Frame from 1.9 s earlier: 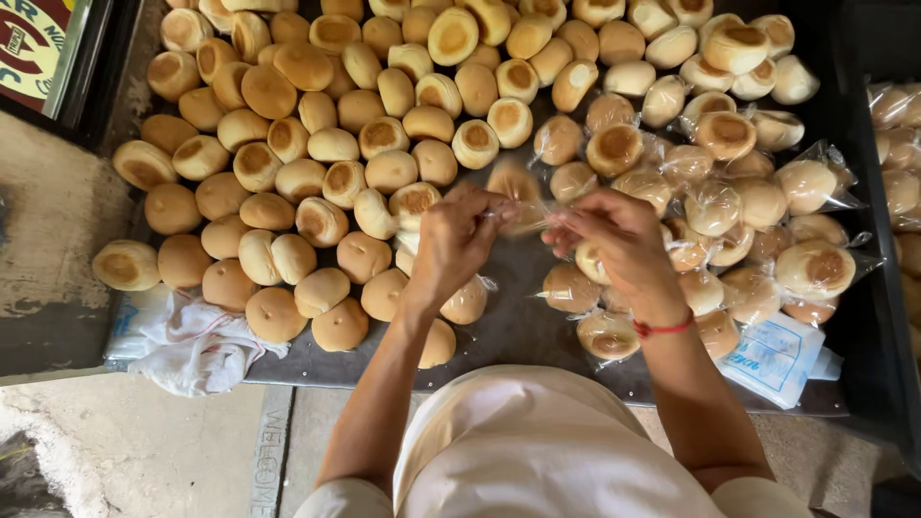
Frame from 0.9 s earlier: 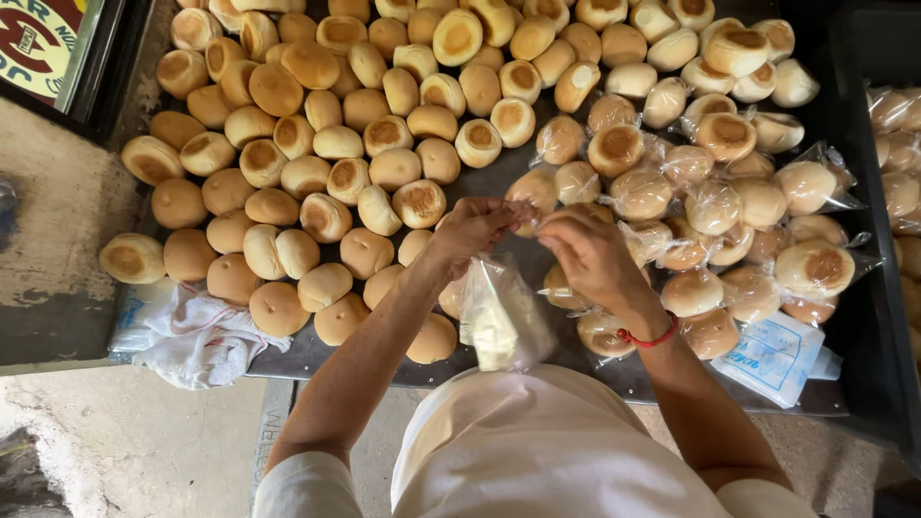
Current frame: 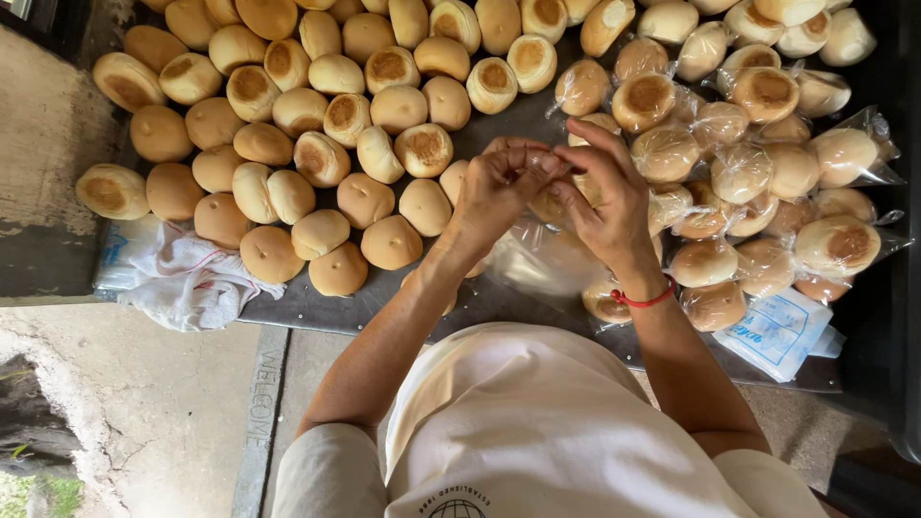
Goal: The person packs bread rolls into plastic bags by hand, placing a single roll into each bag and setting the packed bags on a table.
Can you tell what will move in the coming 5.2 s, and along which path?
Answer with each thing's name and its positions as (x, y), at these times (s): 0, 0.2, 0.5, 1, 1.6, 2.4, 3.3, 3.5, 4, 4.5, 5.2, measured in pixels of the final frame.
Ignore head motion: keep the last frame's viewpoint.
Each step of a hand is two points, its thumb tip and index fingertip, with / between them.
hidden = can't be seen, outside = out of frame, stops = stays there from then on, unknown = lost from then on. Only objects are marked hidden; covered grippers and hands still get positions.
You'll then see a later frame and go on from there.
golden bread roll: (550, 201) (545, 202) (530, 195) (494, 144) stops
golden bread roll: (456, 181) (456, 181) hidden hidden hidden (463, 184) (495, 169) (495, 176) (513, 236) (534, 126) (520, 254)
bunch of clear plastic bags: (530, 259) (507, 260) (503, 245) (500, 227) (502, 258) (440, 280) (441, 269) (441, 276) (423, 258) (471, 271) (414, 242)
left hand: (553, 169)/(555, 166) (550, 184)/(549, 177) (518, 166)/(515, 161) (507, 137)/(504, 127) (507, 170)/(505, 164) (390, 198)/(388, 189) (472, 193)/(468, 132) (471, 195)/(471, 140) (492, 197)/(489, 178) (502, 178)/(507, 174) (510, 218)/(510, 201)
right hand: (562, 184)/(566, 156) (565, 182)/(565, 179) (565, 206)/(570, 205) (511, 226)/(513, 195) (553, 178)/(555, 184) (477, 189)/(484, 198) (486, 203)/(491, 143) (501, 212)/(498, 155) (535, 203)/(531, 208) (576, 186)/(575, 182) (527, 204)/(521, 199)

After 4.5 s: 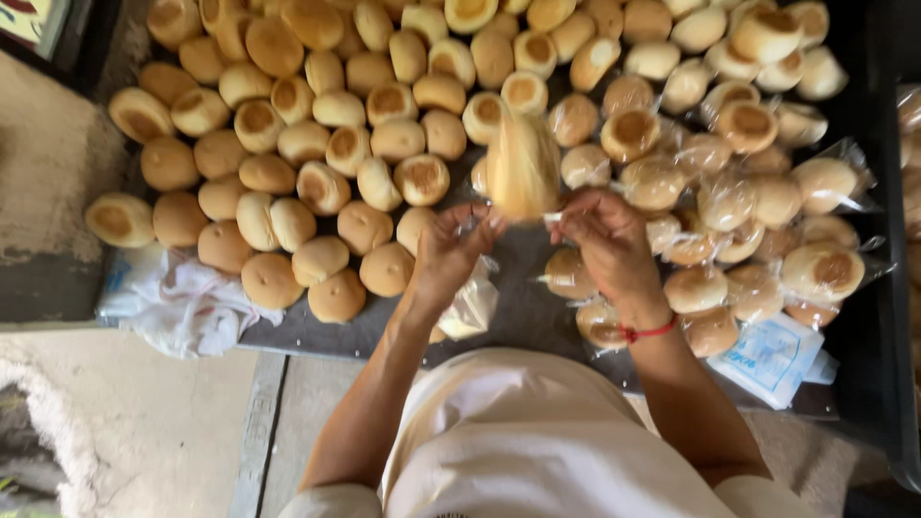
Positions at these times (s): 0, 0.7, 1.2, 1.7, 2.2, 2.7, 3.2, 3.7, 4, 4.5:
golden bread roll: (522, 170) (514, 286) (494, 254) (512, 217) (493, 216) stops
bread roll in clear bag: (463, 285) (463, 285) (463, 285) (463, 285) hidden hidden hidden hidden (464, 285) (524, 217)
bunch of clear plastic bags: (469, 302) (415, 275) (502, 308) (500, 280) (491, 284) (496, 313) (490, 310) (471, 275) (415, 267) (390, 293)
left hand: (497, 214)/(501, 209) (506, 250)/(505, 234) (506, 222)/(509, 221) (485, 218)/(459, 180) (484, 225)/(487, 220) (487, 247)/(487, 244) (490, 245)/(490, 241) (424, 220)/(421, 216) (366, 229)/(368, 229) (348, 245)/(342, 226)
right hand: (566, 220)/(565, 216) (522, 236)/(515, 232) (525, 234)/(524, 216) (574, 203)/(580, 191) (548, 211)/(543, 216) (508, 239)/(505, 237) (501, 230)/(499, 231) (508, 226)/(504, 226) (454, 283)/(470, 251) (440, 247)/(457, 218)

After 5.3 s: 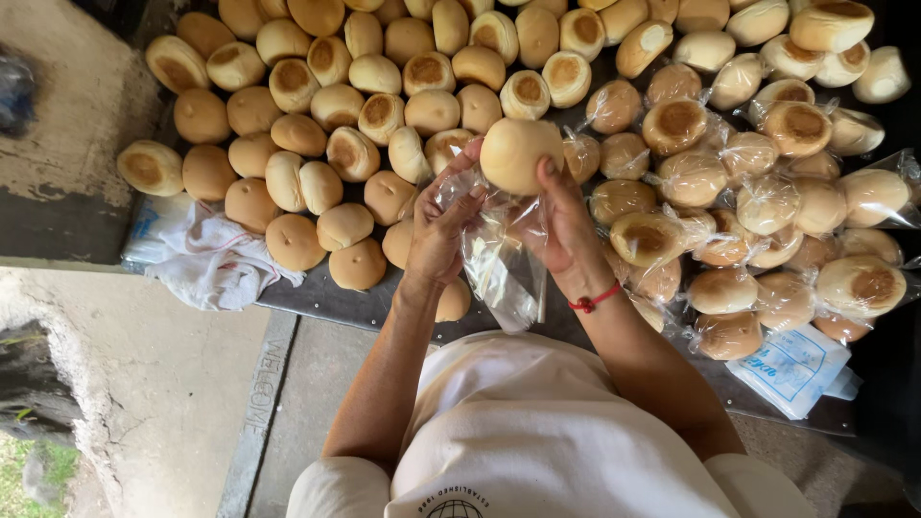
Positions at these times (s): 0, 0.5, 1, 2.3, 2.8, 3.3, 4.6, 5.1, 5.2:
golden bread roll: (521, 155) (518, 190) (512, 215) (544, 264) (547, 226) (544, 214) (508, 234) stops
bunch of clear plastic bags: (501, 281) (515, 296) (493, 294) (481, 309) (496, 285) (511, 272) (513, 298) (501, 305) (504, 308)
left hand: (482, 190)/(478, 150) (490, 203)/(505, 149) (485, 213)/(510, 167) (550, 215)/(553, 217) (535, 195)/(530, 190) (530, 176)/(525, 172) (517, 219)/(523, 210) (516, 225)/(511, 231) (508, 229)/(508, 230)
right hand: (550, 157)/(521, 134) (525, 225)/(524, 168) (519, 221)/(520, 209) (563, 195)/(558, 191) (557, 207)/(545, 196) (594, 192)/(594, 196) (557, 199)/(564, 162) (563, 189)/(574, 166) (524, 217)/(540, 195)

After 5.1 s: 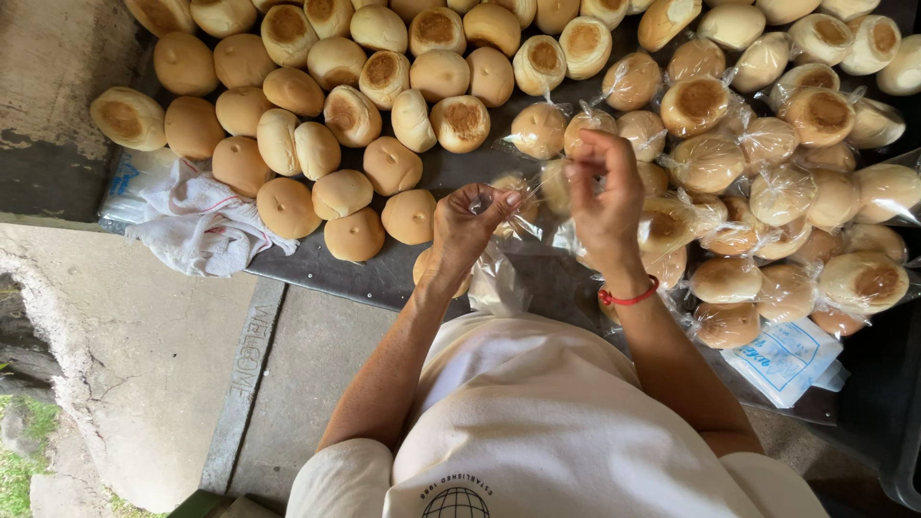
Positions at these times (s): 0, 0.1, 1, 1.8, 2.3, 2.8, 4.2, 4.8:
golden bread roll: (410, 216) (410, 216) (435, 181) (433, 162) (486, 240) (508, 126) (526, 196) (652, 146)
bunch of clear plastic bags: (497, 281) (499, 284) (404, 306) (412, 265) (349, 202) (442, 254) (490, 255) (498, 225)
left hand: (515, 198)/(510, 204) (507, 202)/(507, 204) (413, 221)/(397, 184) (467, 217)/(486, 178) (470, 181)/(467, 165) (497, 148)/(492, 157) (499, 153)/(492, 141) (485, 165)/(481, 153)
right hand: (568, 161)/(580, 137) (525, 189)/(544, 166) (452, 192)/(452, 142) (482, 198)/(483, 173) (517, 186)/(516, 190) (517, 194)/(513, 185) (575, 163)/(572, 163) (551, 164)/(545, 164)

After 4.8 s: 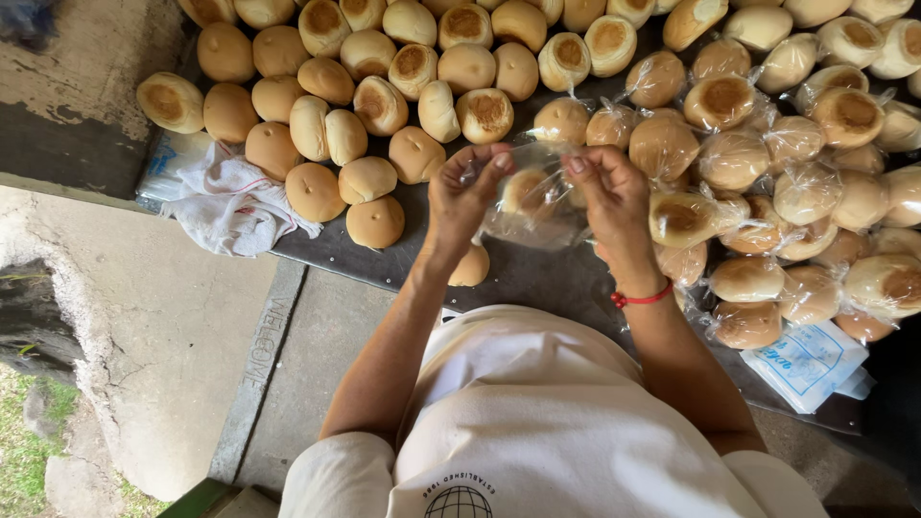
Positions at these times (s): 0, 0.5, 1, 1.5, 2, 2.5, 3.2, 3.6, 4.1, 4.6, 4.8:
golden bread roll: (468, 263) (468, 263) (468, 263) (474, 218) (570, 209) (550, 216) (525, 225) (578, 149) (522, 257) (523, 232) (527, 216)
bunch of clear plastic bags: (518, 223) (501, 248) (488, 264) (366, 213) (525, 297) (469, 220) (398, 165) (493, 252) (463, 265) (437, 154) (499, 252)
left hand: (507, 164)/(504, 152) (495, 165)/(503, 162) (457, 196)/(457, 198) (373, 221)/(390, 193) (546, 241)/(548, 178) (527, 241)/(559, 193) (510, 188)/(513, 180) (524, 182)/(529, 174) (532, 214)/(536, 213) (532, 200)/(540, 183) (537, 183)/(547, 181)
right hand: (573, 164)/(568, 164) (560, 160)/(563, 161) (517, 180)/(515, 177) (475, 228)/(469, 190) (572, 218)/(577, 169) (547, 217)/(570, 186) (571, 203)/(579, 209) (593, 220)/(591, 215) (548, 225)/(543, 213) (555, 198)/(546, 190) (539, 209)/(548, 180)

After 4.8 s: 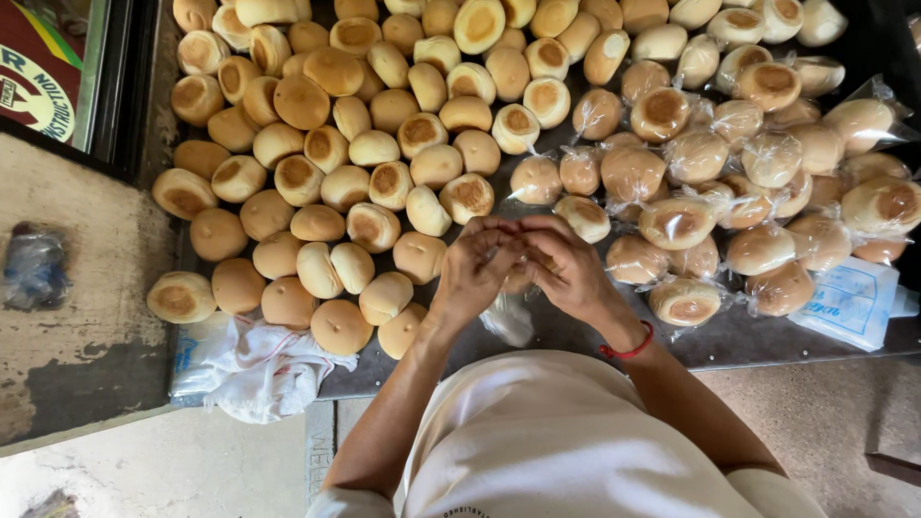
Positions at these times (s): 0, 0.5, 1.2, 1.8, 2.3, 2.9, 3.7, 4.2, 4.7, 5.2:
golden bread roll: (515, 270) (528, 239) (615, 126) stops
golden bread roll: (515, 128) (515, 128) (515, 128) (515, 128) (510, 111) (500, 148) (514, 154) (531, 223) (549, 226) (531, 217)
bunch of clear plastic bags: (507, 317) (509, 285) (526, 280) (492, 279) (441, 297) (408, 218) (479, 238) (488, 263) (494, 281) (520, 269)
left hand: (516, 245)/(524, 241) (516, 199)/(510, 185) (513, 206)/(515, 201) (433, 221)/(431, 210) (424, 225)/(411, 199) (483, 185)/(490, 135) (505, 181)/(504, 174) (506, 190)/(505, 185) (530, 213)/(526, 205) (511, 198)/(515, 192)
right hand: (525, 265)/(523, 237) (574, 219)/(571, 224) (576, 204)/(570, 203) (492, 208)/(493, 203) (515, 122)/(530, 92) (502, 188)/(501, 129) (558, 180)/(557, 181) (546, 192)/(541, 189) (531, 195)/(525, 193) (520, 209)/(526, 191)

